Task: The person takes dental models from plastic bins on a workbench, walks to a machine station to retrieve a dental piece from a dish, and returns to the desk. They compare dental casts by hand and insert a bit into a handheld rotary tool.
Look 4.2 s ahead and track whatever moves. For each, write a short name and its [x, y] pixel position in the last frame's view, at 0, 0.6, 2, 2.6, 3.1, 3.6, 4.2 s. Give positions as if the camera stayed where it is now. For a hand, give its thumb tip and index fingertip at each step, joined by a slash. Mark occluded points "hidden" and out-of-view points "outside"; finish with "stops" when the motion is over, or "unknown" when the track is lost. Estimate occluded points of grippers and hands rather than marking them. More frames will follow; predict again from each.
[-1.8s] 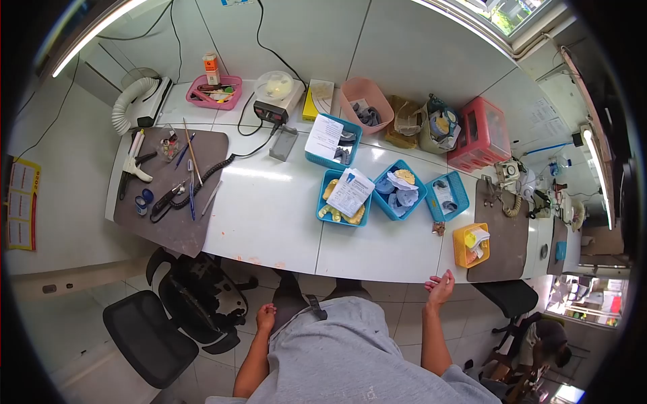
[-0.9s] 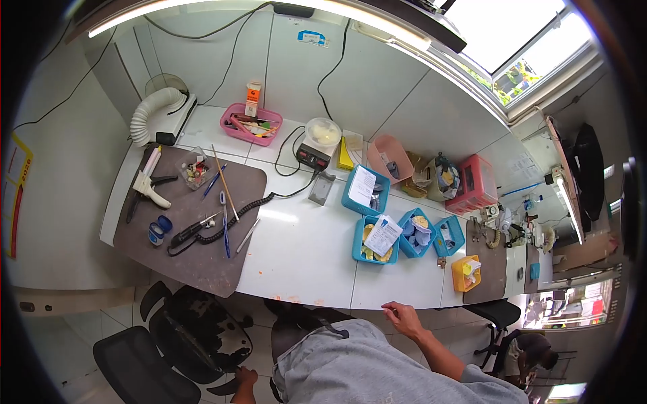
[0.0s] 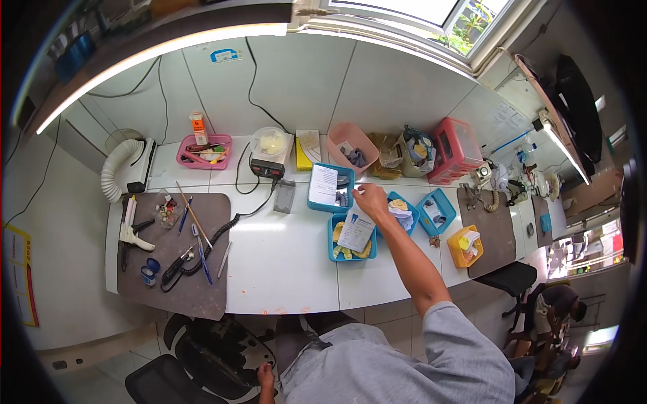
blue bin with bagged grey models: [331, 188] [324, 185] [294, 261] stops
white paper slip: [323, 185] [314, 182] [248, 271] [255, 273] [273, 272] stops
blue bin with yellow casts: [352, 237] [352, 237] [352, 237] [352, 237] [357, 253] [395, 274] [406, 263]
left hand: [269, 363]/[268, 363] [240, 355]/[243, 353] [235, 280]/[231, 273] [243, 282]/[237, 275] [262, 278]/[255, 270] [254, 284]/[250, 279] [260, 289]/[256, 282]
right hand: [354, 190]/[359, 190] [345, 191]/[348, 189] [354, 281]/[354, 283] [379, 252]/[379, 251] [380, 264]/[375, 259] [412, 283]/[408, 277] [412, 224]/[415, 225]

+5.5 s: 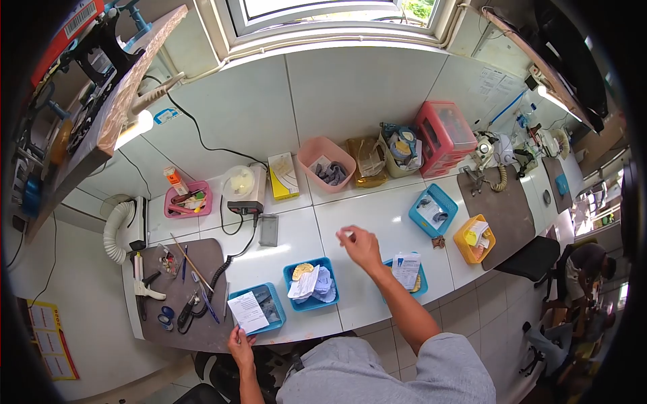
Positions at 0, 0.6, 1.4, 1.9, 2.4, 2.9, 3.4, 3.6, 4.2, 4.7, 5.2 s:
pale pink basket: [327, 165] [336, 189] [348, 224] stops
grey dental arch model with pink gum: hidden hidden [355, 242] [355, 242] [355, 242] [345, 238] [353, 235] [342, 243] [325, 274] [318, 279] [311, 283]
dark grey dental arch model: hidden hidden [359, 228] [357, 228] [336, 212] [341, 217] stops
left hand: [241, 329]/[240, 325] [240, 342]/[241, 336] [243, 344]/[244, 338] [246, 348]/[246, 343] [237, 358]/[238, 352] [225, 348]/[226, 341] [322, 275]/[318, 263] [349, 252]/[333, 237] [330, 282]/[310, 267] [323, 292]/[302, 273] [314, 297]/[291, 278]
right hand: [338, 233]/[343, 231] [354, 212]/[353, 212] [363, 251]/[366, 243] [358, 226]/[364, 221] [346, 210]/[346, 206] [351, 241]/[348, 238] [348, 234]/[350, 232] [351, 248]/[350, 246] [359, 237]/[361, 232] stops

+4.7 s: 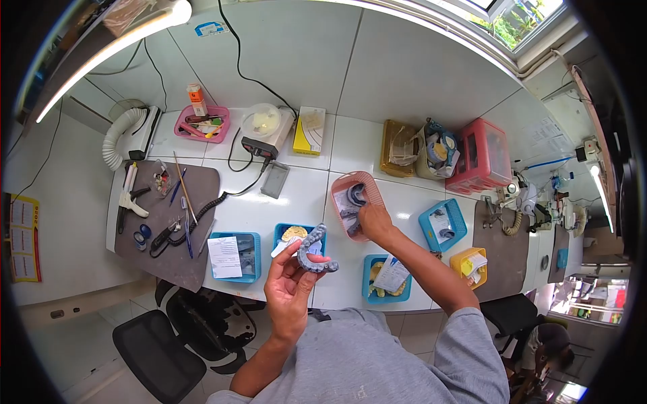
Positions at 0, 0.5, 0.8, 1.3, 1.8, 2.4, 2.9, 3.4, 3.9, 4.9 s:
grey dental arch model with pink gum: [313, 254] [305, 256] [317, 260] [332, 272] [332, 281] [334, 280] [335, 279] [333, 269] [327, 270] [291, 272]
small dental crown: hidden [364, 214] [371, 249] [366, 275] [350, 287] [346, 288] [348, 284] [349, 279] [341, 282] hidden
left hand: [315, 270]/[298, 241] [303, 274]/[286, 243] [317, 278]/[301, 245] [332, 289]/[314, 252] [334, 295]/[317, 258] unknown
right hand: [362, 221]/[363, 217] [366, 219]/[369, 215] [374, 246]/[365, 238] [371, 275]/[358, 267] [354, 290]/[345, 280] [352, 291]/[342, 280] [352, 284]/[348, 279] [355, 279]/[349, 272] [345, 284]/[345, 275] [366, 220]/[368, 217]

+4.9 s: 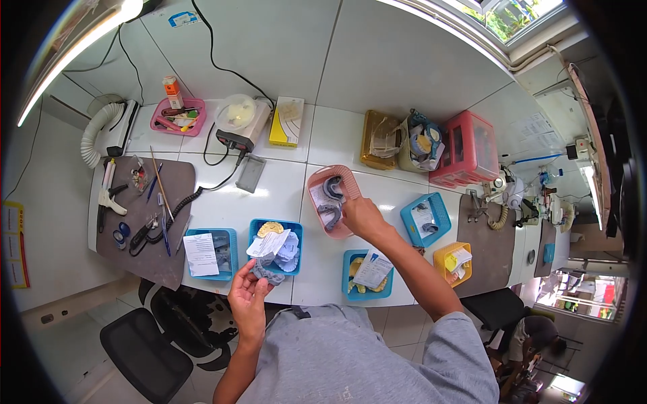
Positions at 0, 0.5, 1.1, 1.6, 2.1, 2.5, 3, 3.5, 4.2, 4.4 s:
grey dental arch model with pink gum: [266, 271] [263, 265] [270, 267] [292, 275] [293, 279] [294, 285] [302, 289] [303, 287] [298, 286] [306, 271]
small dental crown: hidden hidden [345, 217] [310, 277] [316, 285] [315, 290] [313, 297] [317, 293] [312, 293] [326, 285]
left hand: [266, 279]/[254, 260] [261, 275]/[250, 255] [269, 278]/[259, 250] [292, 282]/[281, 252] [292, 287]/[281, 255] [293, 292]/[282, 259] [303, 295]/[292, 262] [302, 292]/[293, 261] [293, 297]/[280, 263] [303, 289]/[288, 257]
right hand: [344, 215]/[346, 212] [339, 220]/[344, 213] [348, 223]/[351, 217] [319, 278]/[309, 273] [320, 285]/[314, 276] [317, 296]/[319, 274] [318, 300]/[313, 275] [319, 289]/[320, 274] [339, 280]/[335, 283] [320, 295]/[320, 278]

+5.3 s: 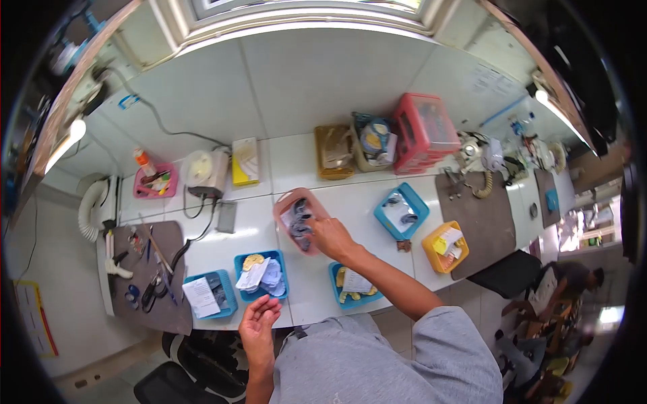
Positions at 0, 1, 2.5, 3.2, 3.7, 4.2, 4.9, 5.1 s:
orange basket: [445, 246] [446, 247] [292, 215] [292, 214] [292, 214] hidden hidden hidden
grey dental arch model with pink gum: [303, 229] [318, 235] hidden hidden hidden hidden hidden hidden
left hand: [272, 310]/[268, 297] [308, 296]/[308, 285] [292, 251]/[277, 245] [284, 320]/[273, 296] [290, 364]/[290, 354] [363, 397]/[365, 391] outside outside
right hand: [309, 235]/[310, 227] [453, 262]/[451, 265] [316, 213]/[323, 199] [411, 349]/[406, 351] outside outside outside outside

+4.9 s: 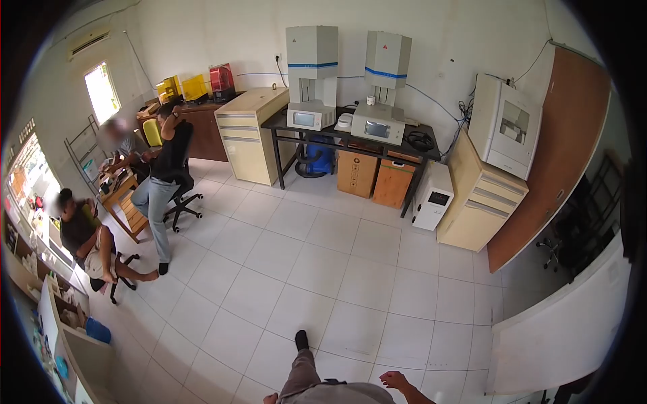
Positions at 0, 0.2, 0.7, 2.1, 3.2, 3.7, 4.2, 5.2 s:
small white dental piece: hidden hidden hidden hidden hidden hidden [340, 123] [342, 103]
left hand: [277, 381]/[275, 382] [260, 352]/[259, 354] [276, 271]/[275, 274] [293, 165]/[293, 170] [309, 202]/[307, 208] unknown
right hand: [380, 377]/[379, 378] [362, 367]/[365, 365] [357, 316]/[357, 320] [344, 122]/[343, 114] [343, 118]/[344, 115] [344, 127]/[344, 127] [343, 124]/[342, 124] [343, 103]/[343, 104]

